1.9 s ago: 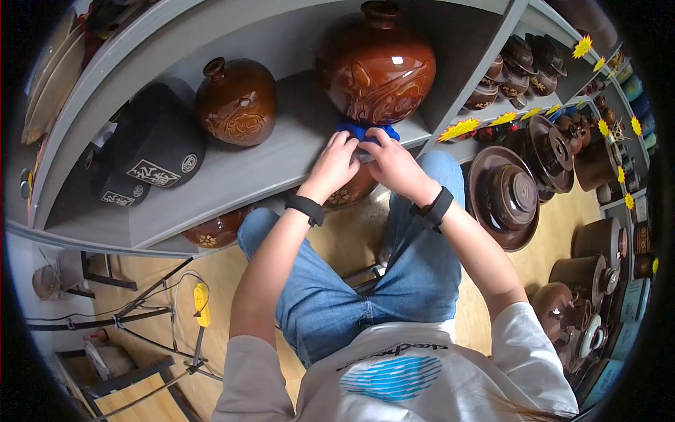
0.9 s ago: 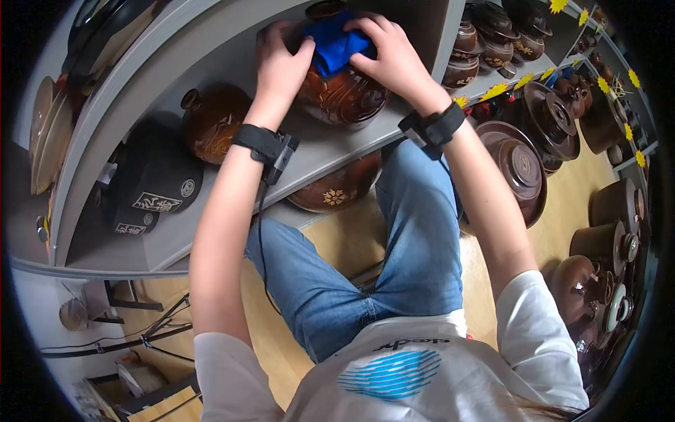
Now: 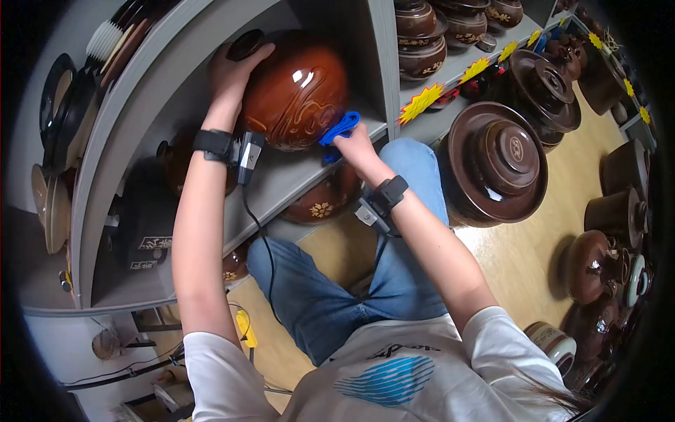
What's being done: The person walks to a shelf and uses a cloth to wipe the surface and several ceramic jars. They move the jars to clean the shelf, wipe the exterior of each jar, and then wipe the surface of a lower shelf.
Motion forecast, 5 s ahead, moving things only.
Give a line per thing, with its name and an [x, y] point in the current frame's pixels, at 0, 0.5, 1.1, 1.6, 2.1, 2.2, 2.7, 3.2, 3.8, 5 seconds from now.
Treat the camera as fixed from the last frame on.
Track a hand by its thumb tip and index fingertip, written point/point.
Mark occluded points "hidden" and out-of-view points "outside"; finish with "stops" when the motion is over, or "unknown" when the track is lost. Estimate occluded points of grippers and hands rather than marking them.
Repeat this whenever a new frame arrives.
large brown glazed ceramic jar: [295, 91] [260, 136] [234, 204] [239, 190] [241, 195] [240, 199] [244, 206] [259, 212] [253, 222] [260, 223]
blue cloth: [339, 133] [333, 147] [238, 167] [323, 151] [304, 119] [267, 130] [316, 132] [310, 138] [252, 171] [241, 150]
left hand: [274, 47]/[255, 40] [211, 113]/[194, 102] [211, 161]/[194, 146] [216, 156]/[199, 138] [222, 169]/[202, 151] [223, 170]/[202, 154] [235, 194]/[206, 172] [257, 227]/[224, 205] [265, 238]/[224, 219] [280, 259]/[245, 240]
right hand: [331, 135]/[347, 127] [332, 146]/[334, 138] [252, 198]/[229, 162] [314, 168]/[315, 142] [305, 134]/[293, 122] [276, 148]/[269, 122] [313, 141]/[304, 124] [314, 144]/[297, 144] [286, 188]/[245, 167] [249, 150]/[235, 155]

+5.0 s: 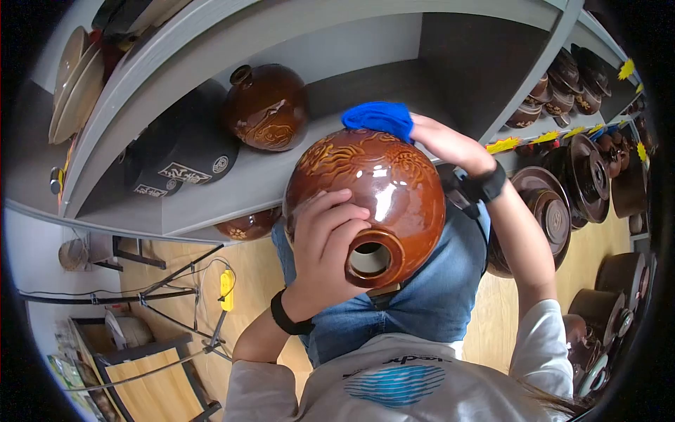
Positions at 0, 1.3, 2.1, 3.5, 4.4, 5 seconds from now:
large brown glazed ceramic jar: [365, 206] [319, 223] [315, 221] [313, 209] [321, 213] [317, 213]
blue cloth: [379, 119] [338, 120] [310, 136] [341, 149] [328, 134] [317, 150]
left hand: [383, 253]/[367, 223] [376, 267]/[354, 220] [372, 263]/[350, 218] [358, 250]/[356, 222] [362, 258]/[362, 237] [359, 251]/[358, 230]
right hand: [395, 126]/[364, 121] [353, 118]/[344, 131] [316, 136]/[317, 141] [364, 160]/[333, 149] [331, 137]/[326, 140] [328, 141]/[315, 139]

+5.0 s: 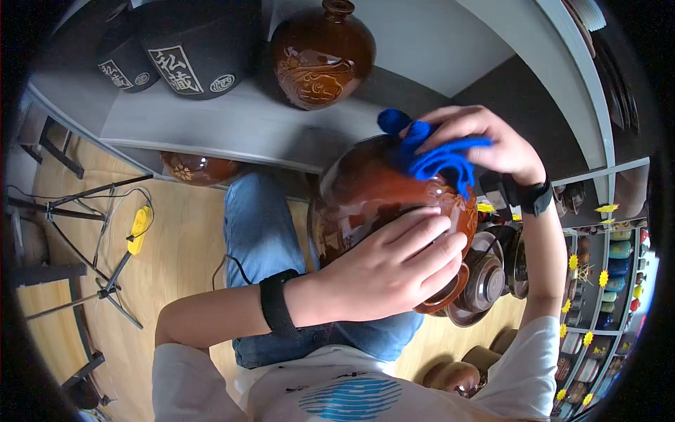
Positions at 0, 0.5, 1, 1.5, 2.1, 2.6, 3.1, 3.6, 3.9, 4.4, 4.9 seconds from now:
large brown glazed ceramic jar: [393, 214] [395, 216] [390, 218] [395, 211] [394, 208] [397, 210] [410, 216] [419, 233] [414, 234] [408, 205] [393, 195]
blue cloth: [432, 151] [430, 141] [422, 140] [396, 130] [463, 173] [464, 168] [456, 156] [480, 149] [479, 133] [476, 110] [463, 102]
left hand: [437, 273]/[447, 252] [433, 278]/[445, 255] [433, 280]/[444, 259] [436, 276]/[443, 258] [437, 271]/[444, 257] [433, 275]/[443, 262] [449, 266]/[462, 226] [453, 240]/[476, 192] [454, 214]/[481, 162] [463, 163]/[481, 97] [441, 108]/[455, 84]
right hand: [466, 157]/[426, 137] [446, 140]/[414, 127] [440, 138]/[415, 147] [408, 132]/[389, 139] [486, 195]/[458, 172] [498, 188]/[461, 171] [471, 186]/[464, 152] [504, 224]/[517, 181] [449, 242]/[499, 174] [459, 178]/[485, 124] [443, 168]/[480, 124]

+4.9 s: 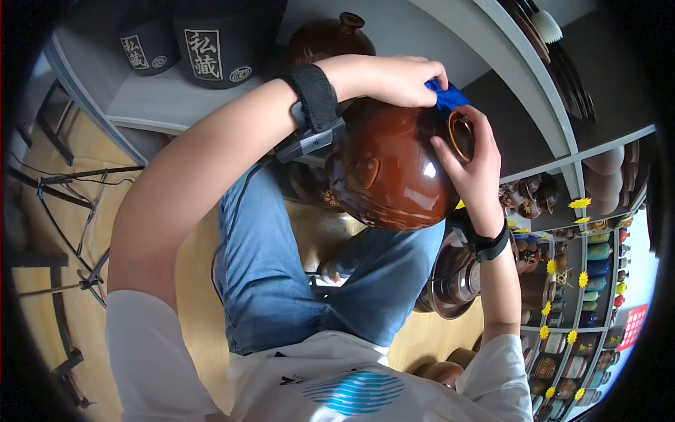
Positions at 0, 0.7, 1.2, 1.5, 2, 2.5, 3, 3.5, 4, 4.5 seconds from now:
blue cloth: [447, 97] [432, 100] [398, 100] [370, 104] [351, 116] [346, 117] [402, 117] [419, 118] [364, 108] [337, 117]
left hand: [432, 100]/[441, 85] [426, 93]/[417, 97] [401, 96]/[399, 114] [375, 98]/[377, 114] [360, 106]/[363, 118] [350, 110]/[363, 119] [395, 130]/[413, 102] [409, 147]/[428, 117] [353, 116]/[360, 96] [324, 127]/[331, 111]
right hand: [434, 140]/[460, 109] [433, 164]/[452, 128] [428, 182]/[451, 143] [428, 179]/[452, 140] [427, 179]/[452, 139] [427, 177]/[453, 139] [426, 175]/[451, 136] [429, 165]/[453, 125] [432, 161]/[452, 121] [434, 160]/[452, 123]

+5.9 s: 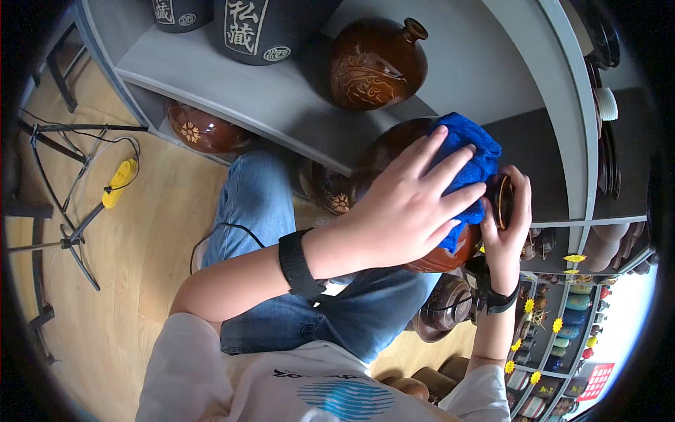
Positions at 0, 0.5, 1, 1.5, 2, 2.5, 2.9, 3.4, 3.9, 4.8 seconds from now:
large brown glazed ceramic jar: [424, 195] [423, 191] [419, 195] [420, 196] [445, 217] [414, 289] [424, 306] [426, 308] [423, 302] [361, 274]
blue cloth: [464, 169] [364, 160] [340, 182] [339, 184] [341, 192] [322, 225] [339, 234] [340, 231] [311, 202] [244, 200]
left hand: [451, 219]/[478, 186] [360, 175]/[364, 145] [337, 178]/[338, 164] [338, 176]/[340, 160] [343, 180]/[351, 168] [326, 210]/[344, 211] [345, 227]/[360, 210] [351, 219]/[363, 213] [314, 192]/[326, 184] [234, 185]/[256, 170]
right hand: [480, 201]/[507, 169] [483, 191]/[505, 162] [480, 200]/[504, 167] [472, 215]/[494, 172] [501, 255]/[532, 210] [461, 357]/[451, 371] [464, 367]/[452, 386] [465, 369]/[462, 376] [444, 336]/[454, 315] [391, 301]/[382, 279]

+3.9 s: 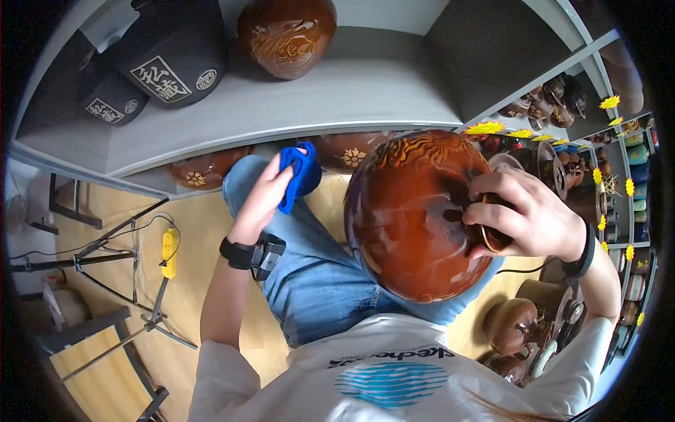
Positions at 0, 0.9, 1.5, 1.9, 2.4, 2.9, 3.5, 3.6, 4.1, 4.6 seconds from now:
large brown glazed ceramic jar: [420, 216] [355, 215] [345, 208] [346, 206] [343, 205] [342, 210] [337, 210] [336, 210] [338, 210] [351, 202]
blue cloth: [298, 174] [227, 205] [216, 209] [219, 204] [222, 202] [224, 200] [225, 191] [227, 189] [240, 183] [332, 154]
left hand: [294, 164]/[303, 151] [213, 198]/[224, 176] [199, 208]/[208, 184] [203, 203]/[210, 180] [206, 201]/[213, 176] [207, 198]/[216, 175] [209, 189]/[217, 167] [211, 188]/[218, 166] [226, 183]/[235, 158] [340, 156]/[329, 124]
right hand: [478, 248]/[470, 218] [408, 230]/[379, 211] [386, 219]/[355, 202] [382, 218]/[352, 205] [371, 220]/[345, 206] [361, 218]/[339, 209] [350, 218]/[333, 213] [349, 220]/[331, 214] [351, 221]/[333, 216] [386, 145]/[367, 115]

